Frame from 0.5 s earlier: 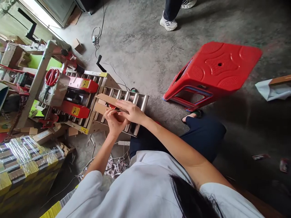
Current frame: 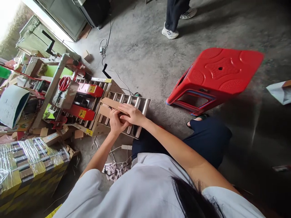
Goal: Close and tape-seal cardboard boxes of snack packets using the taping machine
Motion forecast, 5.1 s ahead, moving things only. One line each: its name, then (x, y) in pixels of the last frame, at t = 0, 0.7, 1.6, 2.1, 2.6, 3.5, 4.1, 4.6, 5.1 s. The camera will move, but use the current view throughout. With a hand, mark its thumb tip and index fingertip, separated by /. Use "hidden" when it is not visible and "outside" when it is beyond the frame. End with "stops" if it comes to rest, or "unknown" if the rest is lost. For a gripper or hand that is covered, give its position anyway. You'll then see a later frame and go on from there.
cardboard box of snack packets: (113, 110) (92, 105) hidden hidden hidden hidden hidden hidden hidden
cardboard box of snack packets: hidden hidden hidden outside (116, 111) (118, 112) stops
left hand: (126, 118)/(121, 111) (110, 106)/(105, 98) (253, 163)/(236, 151) unknown
right hand: (120, 117)/(116, 108) (165, 118)/(162, 114) unknown

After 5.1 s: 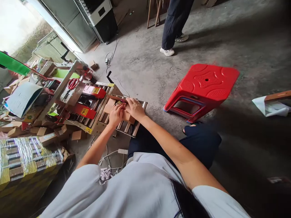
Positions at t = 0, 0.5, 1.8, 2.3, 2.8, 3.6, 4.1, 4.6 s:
cardboard box of snack packets: hidden hidden hidden (194, 139) (108, 108) (110, 107) (115, 109) (115, 107)
left hand: (122, 109)/(124, 106) (134, 121)/(128, 108) outside/(285, 204) unknown
right hand: (126, 109)/(125, 100) (129, 110)/(125, 112) unknown

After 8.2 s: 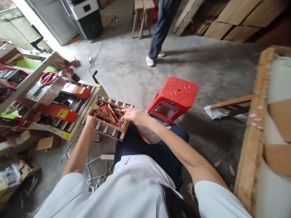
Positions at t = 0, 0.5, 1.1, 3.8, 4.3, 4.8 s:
cardboard box of snack packets: hidden hidden hidden (114, 116) (89, 112) (90, 116)
right hand: (129, 119)/(126, 123) (106, 124)/(101, 121) (112, 118)/(106, 120) (133, 122)/(134, 124) (110, 117)/(101, 114) (104, 109)/(101, 109)

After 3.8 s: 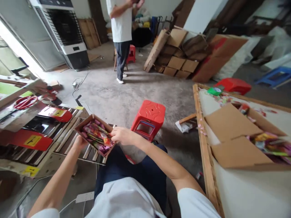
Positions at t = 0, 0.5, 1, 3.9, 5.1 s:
cardboard box of snack packets: (96, 136) (82, 137) (82, 136) hidden hidden
right hand: (115, 140)/(116, 143) (93, 138)/(83, 136) (87, 131)/(83, 131) (107, 140)/(108, 142) (103, 140)/(98, 141)

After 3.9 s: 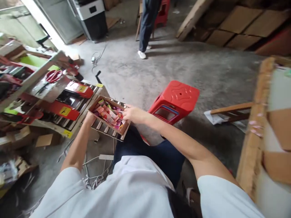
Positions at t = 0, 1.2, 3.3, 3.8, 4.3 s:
cardboard box of snack packets: (277, 167) (277, 167) (277, 167) outside (122, 110)
left hand: (100, 106)/(102, 104) (125, 127)/(121, 113) unknown
right hand: (126, 121)/(127, 123) (122, 120)/(117, 121) outside outside (138, 120)/(140, 124)

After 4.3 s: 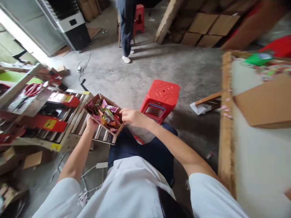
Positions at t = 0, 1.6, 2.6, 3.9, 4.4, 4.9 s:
cardboard box of snack packets: (105, 114) (103, 121) (100, 119) hidden hidden hidden
cardboard box of snack packets: hidden hidden hidden outside outside (110, 118)
right hand: (123, 122)/(125, 125) (103, 123)/(100, 125) (105, 127)/(104, 117) outside outside (129, 127)/(129, 132)

